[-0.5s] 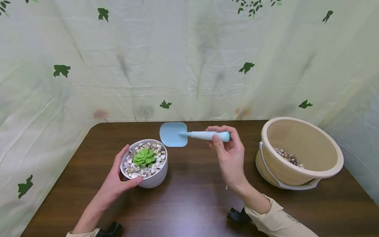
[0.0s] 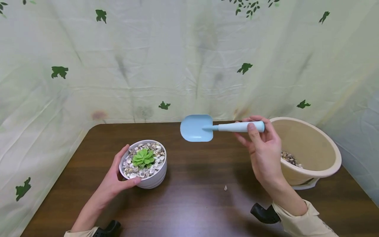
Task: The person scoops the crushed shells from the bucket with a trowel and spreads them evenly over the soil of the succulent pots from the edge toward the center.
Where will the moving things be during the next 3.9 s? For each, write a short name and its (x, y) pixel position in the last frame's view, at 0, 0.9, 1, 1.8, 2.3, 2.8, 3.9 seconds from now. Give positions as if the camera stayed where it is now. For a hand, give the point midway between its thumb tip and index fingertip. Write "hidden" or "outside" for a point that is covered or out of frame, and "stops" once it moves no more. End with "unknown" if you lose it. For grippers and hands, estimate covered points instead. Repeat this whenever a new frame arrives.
light blue trowel: (219, 128) (286, 124) (298, 118) (307, 126) (296, 147) (289, 150) (284, 149)
right hand: (243, 121) (319, 111) (334, 103) (325, 100) (295, 119) (286, 128) (286, 127)

